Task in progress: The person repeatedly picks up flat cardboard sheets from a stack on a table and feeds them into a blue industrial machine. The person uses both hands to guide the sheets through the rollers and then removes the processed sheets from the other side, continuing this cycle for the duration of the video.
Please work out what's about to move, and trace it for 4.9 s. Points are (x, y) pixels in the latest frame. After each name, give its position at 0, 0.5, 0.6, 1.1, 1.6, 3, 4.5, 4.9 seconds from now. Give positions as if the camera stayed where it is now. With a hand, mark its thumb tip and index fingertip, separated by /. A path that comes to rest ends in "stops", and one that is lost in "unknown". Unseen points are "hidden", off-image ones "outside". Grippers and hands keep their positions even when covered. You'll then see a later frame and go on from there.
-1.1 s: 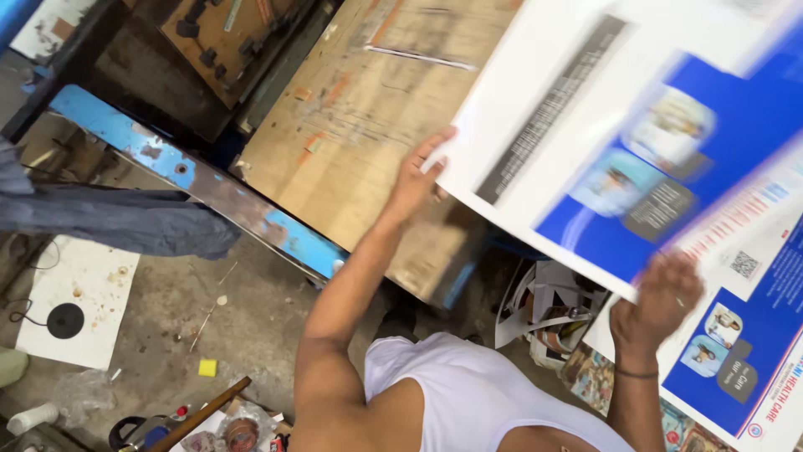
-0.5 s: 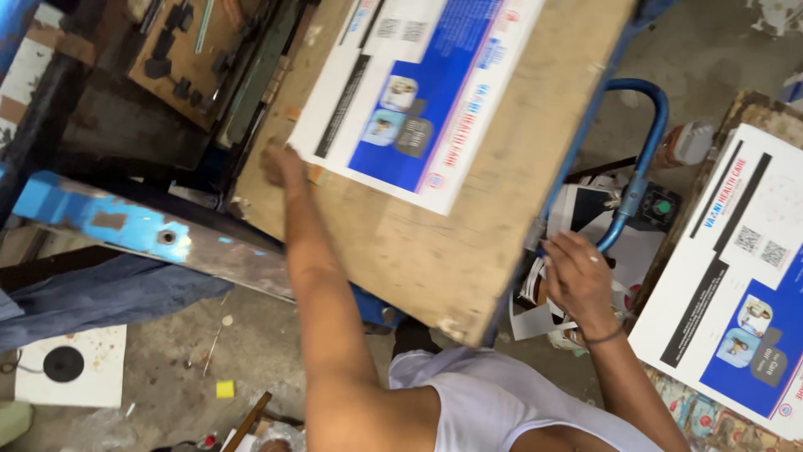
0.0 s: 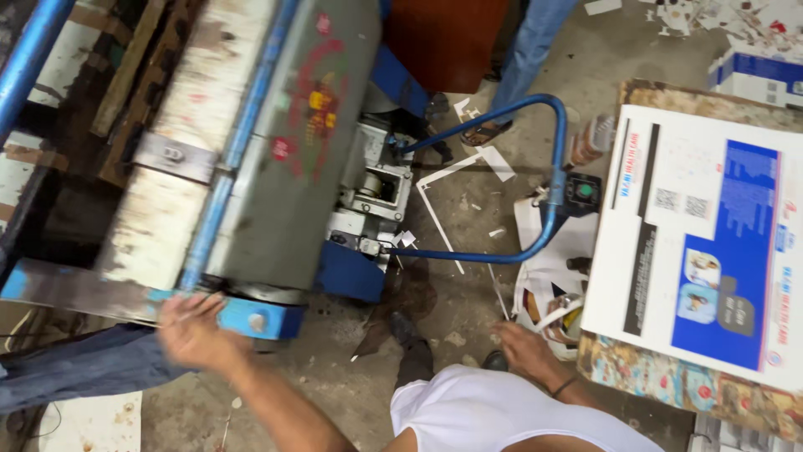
blue and white printed sheet: (706, 239) (720, 249) (725, 255) (750, 244) (441, 107) hidden hidden hidden
blue and white printed sheet: hidden hidden hidden (683, 220) (683, 220) (729, 255) (317, 102) hidden
left hand: (190, 303)/(187, 290) (598, 329)/(600, 307) (627, 337)/(614, 305) (684, 333)/(718, 299) (314, 189)/(314, 178) (599, 312)/(598, 288) (208, 185)/(208, 188) (189, 286)/(181, 275)
right hand: (509, 342)/(500, 330) (738, 357)/(774, 347) (677, 372)/(718, 347) (703, 378)/(744, 364) (480, 227)/(460, 201) (709, 343)/(743, 326) (482, 221)/(478, 213) (518, 320)/(511, 308)

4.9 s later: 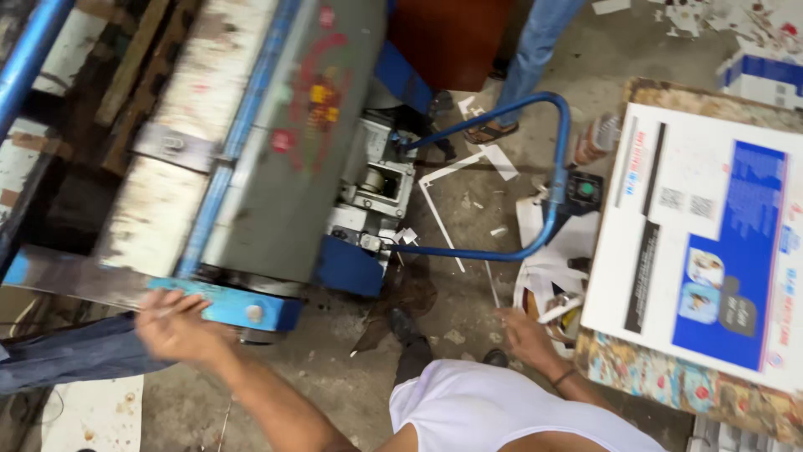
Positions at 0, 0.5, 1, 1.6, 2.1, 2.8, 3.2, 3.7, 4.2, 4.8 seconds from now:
blue and white printed sheet: (711, 239) (707, 245) (748, 242) (421, 108) (301, 123) (301, 123) (301, 123) (301, 123) hidden hidden
blue and white printed sheet: hidden hidden (683, 219) (683, 219) (683, 219) (695, 239) (692, 235) (677, 201) (363, 120) hidden
left hand: (175, 296)/(167, 285) (589, 306)/(580, 282) (706, 325)/(731, 280) (308, 186)/(306, 175) (207, 189)/(209, 187) (442, 260)/(452, 249) (600, 298)/(587, 273) (548, 253)/(562, 225) (268, 196)/(263, 189) (317, 165)/(296, 158)
right hand: (511, 329)/(504, 317) (726, 335)/(765, 320) (688, 363)/(717, 342) (462, 224)/(442, 197) (475, 222)/(466, 213) (669, 295)/(689, 277) (617, 346)/(646, 315) (641, 328)/(677, 314) (416, 208)/(400, 190) (636, 191)/(663, 180)

